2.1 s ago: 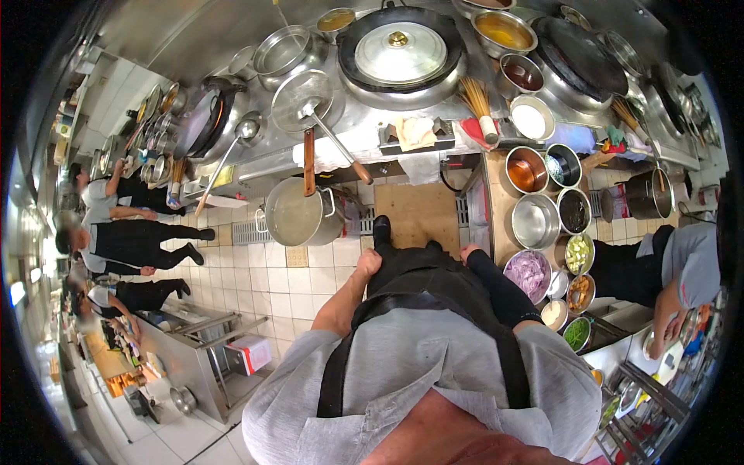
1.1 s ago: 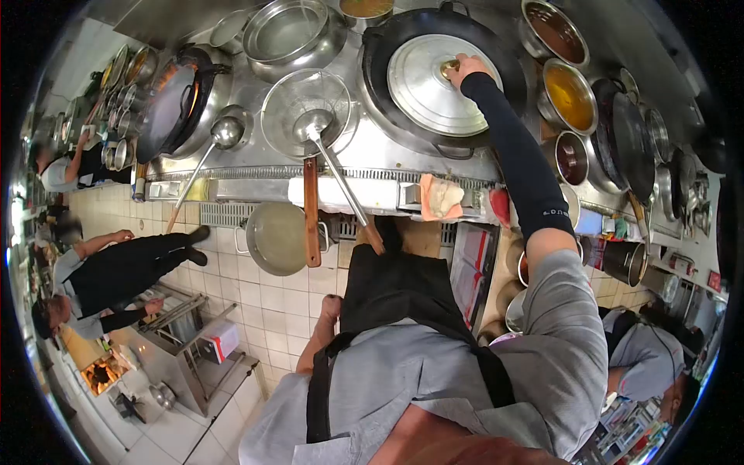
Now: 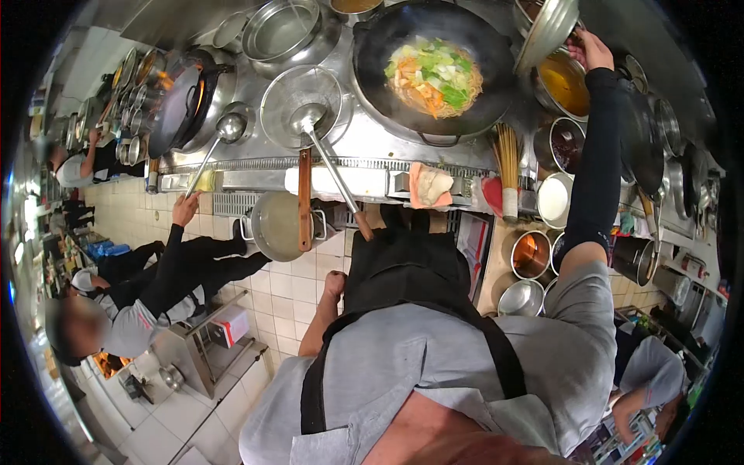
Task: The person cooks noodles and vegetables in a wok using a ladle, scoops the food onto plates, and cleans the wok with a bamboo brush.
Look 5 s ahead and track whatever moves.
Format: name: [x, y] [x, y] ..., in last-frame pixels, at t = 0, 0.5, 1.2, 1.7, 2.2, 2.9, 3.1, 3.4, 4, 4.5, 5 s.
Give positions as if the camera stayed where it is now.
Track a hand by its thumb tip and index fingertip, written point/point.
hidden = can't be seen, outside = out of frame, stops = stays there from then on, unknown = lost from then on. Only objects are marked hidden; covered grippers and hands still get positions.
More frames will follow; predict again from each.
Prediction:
round metal wok lid with brass knob: [549, 31] [553, 33] [499, 250] [448, 278] [436, 284] [440, 326] [446, 325] [462, 323] hidden hidden hidden
left hand: [344, 275]/[346, 274] [348, 278]/[349, 277] [312, 260]/[313, 265] [296, 283]/[296, 284] [348, 281]/[338, 266] [353, 270]/[346, 253] [354, 267]/[348, 255] [436, 282]/[439, 276] [502, 285]/[507, 287] [505, 289]/[504, 289] [367, 270]/[368, 264]
right hand: [579, 30]/[574, 28] [583, 43]/[576, 39] [518, 265]/[518, 250] [451, 283]/[462, 283] [436, 300]/[449, 298] [446, 333]/[453, 339] [453, 331]/[461, 336] [466, 332]/[470, 339] [483, 328]/[490, 336] [403, 326]/[413, 324] [524, 377]/[529, 380]

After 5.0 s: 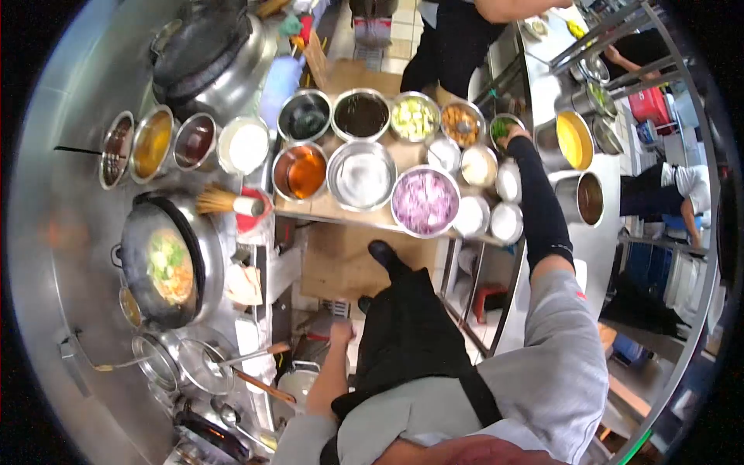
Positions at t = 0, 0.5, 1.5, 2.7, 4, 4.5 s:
long steel ladle with wooden grip: [244, 357] [244, 357] [244, 357] [244, 357] [244, 357] [168, 316]
folded cream cloth: [241, 284] [241, 284] [241, 284] [244, 347] [271, 388] [260, 375]
handful of chopped green vegetables: [501, 131] [503, 136] [522, 140] [152, 269] [160, 266] [160, 266]
left hand: [353, 328]/[347, 326] [338, 325]/[340, 326] [328, 340]/[328, 344] [223, 354]/[231, 343] [253, 387]/[255, 380] [243, 368]/[239, 367]
right hand: [500, 137]/[506, 126] [506, 135]/[511, 128] [521, 133]/[522, 129] [143, 264]/[141, 262] [267, 344]/[275, 327] [198, 320]/[199, 318]

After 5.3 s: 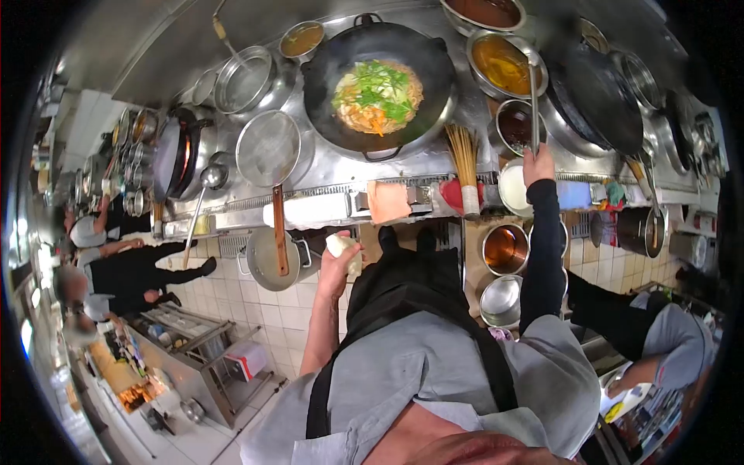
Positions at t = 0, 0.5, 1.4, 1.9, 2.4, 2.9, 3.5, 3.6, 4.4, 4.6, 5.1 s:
black two-handled wok: [378, 87] [378, 87] [378, 87] [378, 87] [378, 87] [378, 87] [372, 107] [373, 133] [372, 103] [374, 87] [373, 88]
long steel ladle with wooden grip: [535, 107] [410, 87] [427, 119] [415, 134] [397, 119] [405, 148] [402, 141] [400, 142] [425, 176] [432, 126] [383, 96]
folded cream cloth: [343, 250] [341, 249] [318, 236] [332, 230] [327, 223] [366, 165] [363, 191] [365, 218] [351, 166] [357, 154] [357, 155]
noodles with mixed vegetables: [378, 98] [378, 98] [382, 96] [379, 102] [385, 101] [376, 105] [374, 90] [372, 77] [370, 106] [372, 95] [371, 95]
left hand: [356, 247]/[350, 234] [350, 249]/[344, 237] [323, 233]/[320, 221] [336, 226]/[333, 213] [331, 220]/[330, 209] [360, 147]/[369, 159] [369, 191]/[376, 193] [372, 210]/[381, 212] [359, 165]/[361, 166] [363, 151]/[365, 154] [363, 150]/[366, 154]
right hand: [527, 146]/[533, 147] [415, 141]/[412, 146] [483, 152]/[477, 131] [407, 179]/[409, 181] [440, 148]/[436, 131] [401, 203]/[401, 202] [430, 203]/[433, 187] [426, 209]/[431, 190] [464, 237]/[465, 211] [438, 188]/[444, 179] [382, 140]/[388, 139]

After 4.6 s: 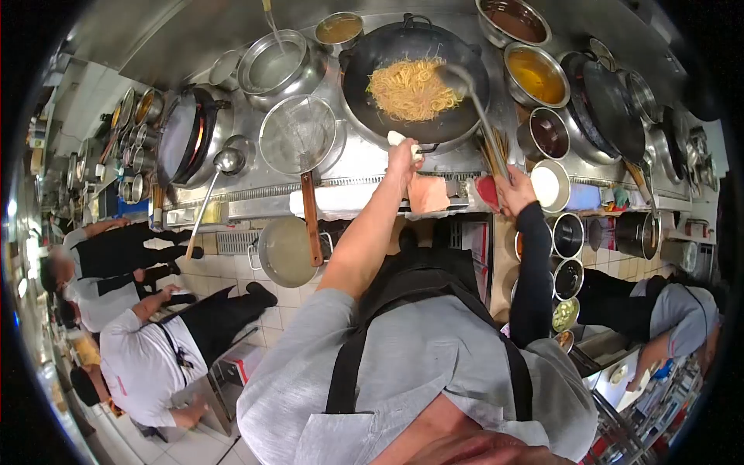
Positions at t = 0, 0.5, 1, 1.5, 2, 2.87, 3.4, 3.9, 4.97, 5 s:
black two-handled wok: [415, 83] [415, 83] [414, 112] [416, 127] [413, 109] [417, 83] [417, 105] [416, 106] [413, 84] [414, 85]
long steel ladle with wooden grip: [484, 122] [432, 90] [466, 131] [458, 139] [466, 139] [428, 113] [464, 150] [462, 149] [460, 138] [464, 135]
folded cream cloth: [403, 143] [403, 144] [413, 167] [413, 204] [405, 180] [403, 145] [405, 164] [406, 163] [403, 142] [404, 144]
noodles with mixed vegetables: [413, 90] [411, 89] [420, 116] [423, 86] [420, 83] [423, 89] [423, 102] stops
left hand: [413, 140]/[415, 143] [414, 139]/[415, 144] [426, 158]/[425, 160] [423, 199]/[429, 200] [417, 175]/[421, 177] [418, 140]/[416, 145] [419, 165]/[421, 167] [418, 165]/[420, 166] [419, 144]/[417, 147] [420, 146]/[419, 148]
right hand: [495, 177]/[496, 171] [436, 130]/[440, 130] [505, 205]/[501, 190] [503, 208]/[502, 184] [510, 206]/[510, 186] [471, 155]/[467, 136] [504, 205]/[503, 188] [503, 198]/[502, 181] stops

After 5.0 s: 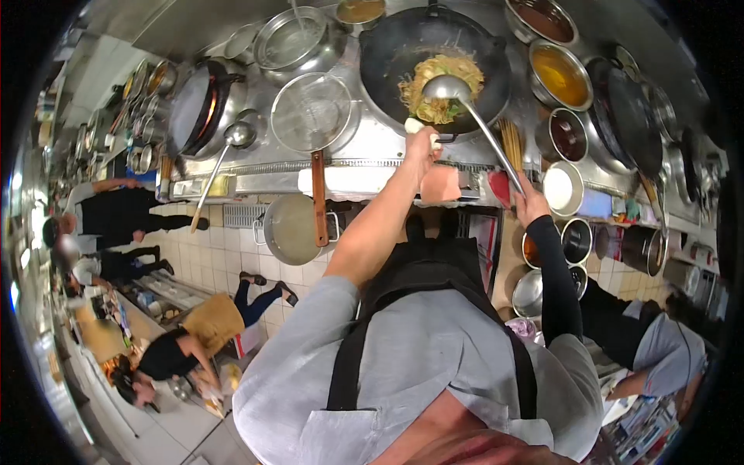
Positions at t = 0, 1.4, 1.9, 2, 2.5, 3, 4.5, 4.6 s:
black two-handled wok: [435, 71] [436, 71] [437, 100] [436, 93] [437, 90] [437, 72] stops
long steel ladle with wooden grip: [482, 127] [497, 127] [485, 155] [490, 132] [479, 134] [497, 139] [487, 149] [487, 150]
folded cream cloth: [420, 130] [423, 131] [426, 151] [423, 155] [425, 157] [423, 132] stops
left hand: [436, 134]/[435, 136] [437, 129]/[438, 132] [441, 146]/[444, 148] [438, 156]/[440, 158] [437, 160]/[442, 164] [435, 131]/[435, 134] stops
right hand: [516, 194]/[519, 172] [520, 204]/[527, 180] [534, 222]/[530, 194] [523, 196]/[525, 173] [511, 195]/[514, 173] [518, 213]/[524, 190] [520, 214]/[524, 189] [521, 221]/[524, 194]

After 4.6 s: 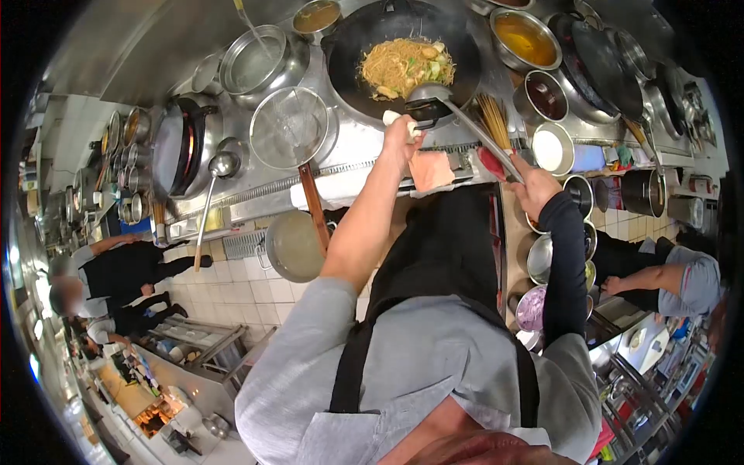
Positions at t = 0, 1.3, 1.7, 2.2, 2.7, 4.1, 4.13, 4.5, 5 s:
black two-handled wok: [403, 60] [411, 134] [414, 143] [445, 247] [452, 329] [457, 413] [456, 413] [456, 415] [451, 407]
long steel ladle with wooden grip: [471, 126] [462, 185] [458, 217] [462, 317] [438, 382] [443, 460] [445, 460] [450, 451] outside
folded cream cloth: [399, 122] [383, 211] [389, 215] [381, 295] [385, 324] [406, 399] [406, 399] [406, 402] [404, 383]
noodles with mixed vegetables: [406, 69] [414, 129] [408, 137] [444, 228] [467, 319] [464, 383] [464, 383] [462, 385] [457, 389]
left hand: [411, 122]/[412, 124] [396, 211]/[397, 212] [401, 214]/[403, 217] [393, 299]/[392, 299] [387, 335]/[386, 333] [404, 405]/[404, 401] [403, 405]/[403, 401] [404, 408]/[405, 403] [402, 390]/[401, 387]
right hand: [520, 188]/[517, 160] [494, 222]/[469, 216] [472, 244]/[460, 237] [463, 349]/[455, 334] [412, 408]/[416, 393] [421, 453]/[423, 451] [422, 451]/[424, 450] [420, 446]/[428, 449] [409, 463]/[418, 460]

